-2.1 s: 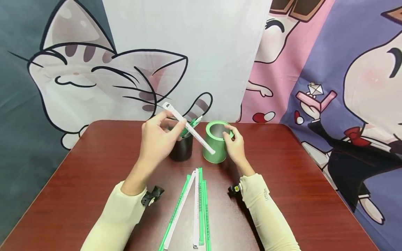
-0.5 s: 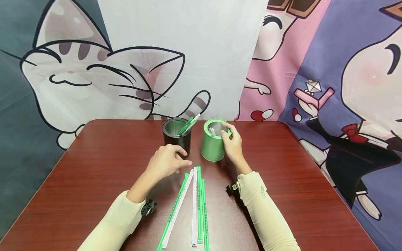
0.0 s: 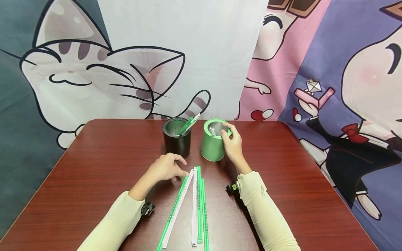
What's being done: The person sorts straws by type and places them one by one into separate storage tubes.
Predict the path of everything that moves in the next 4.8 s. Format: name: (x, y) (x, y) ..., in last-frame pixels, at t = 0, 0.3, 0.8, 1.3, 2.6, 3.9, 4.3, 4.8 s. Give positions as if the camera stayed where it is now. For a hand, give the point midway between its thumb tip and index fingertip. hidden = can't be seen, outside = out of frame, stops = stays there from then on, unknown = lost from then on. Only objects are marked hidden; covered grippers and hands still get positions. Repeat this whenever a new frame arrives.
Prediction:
green wrapped straw: (173, 212) (173, 212) (172, 212) (173, 197) (201, 115) (208, 127) stops
left hand: (187, 171) (185, 178) (184, 186) (184, 169) (192, 105) (201, 153) (194, 166) (191, 180)

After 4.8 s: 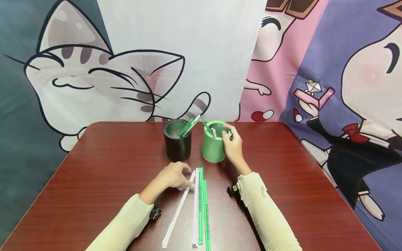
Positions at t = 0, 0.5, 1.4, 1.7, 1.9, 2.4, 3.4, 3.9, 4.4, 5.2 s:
white wrapped straw: (179, 208) (178, 208) (184, 174) (187, 154) (190, 139) (197, 113) (208, 128) stops
left hand: (192, 181) (189, 187) (191, 160) (190, 140) (190, 126) (192, 102) (207, 144) (205, 165) (205, 174) (200, 180)

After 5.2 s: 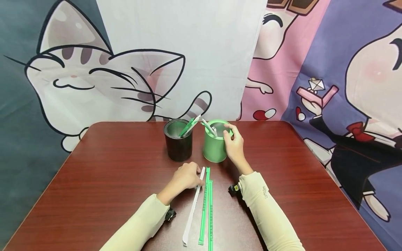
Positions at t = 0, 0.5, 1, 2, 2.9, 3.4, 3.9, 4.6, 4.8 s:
white wrapped straw: (194, 206) (194, 183) (198, 147) (204, 116) (208, 124) stops
green wrapped straw: (205, 206) (205, 206) (205, 206) (205, 206) (205, 206) (205, 206) (205, 206) (194, 198) (198, 188)
left hand: (201, 180) (197, 160) (194, 130) (199, 107) (206, 144) (209, 165) (211, 179) (205, 181) (207, 174)

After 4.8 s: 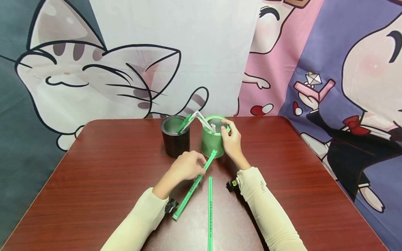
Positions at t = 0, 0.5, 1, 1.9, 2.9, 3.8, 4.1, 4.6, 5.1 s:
green wrapped straw: (195, 185) (195, 131) (189, 100) (206, 125) stops
green wrapped straw: (210, 215) (210, 215) (210, 215) (210, 215) (210, 215) (202, 216) (189, 214) (194, 187) (194, 137)
left hand: (205, 170) (195, 123) (186, 98) (204, 115) (213, 165) (210, 187) (209, 187) (209, 159) (192, 113)

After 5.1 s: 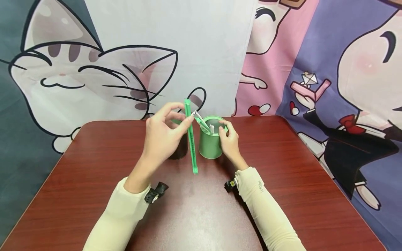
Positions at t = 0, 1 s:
green wrapped straw: (192, 137) (198, 106)
left hand: (189, 114) (189, 91)

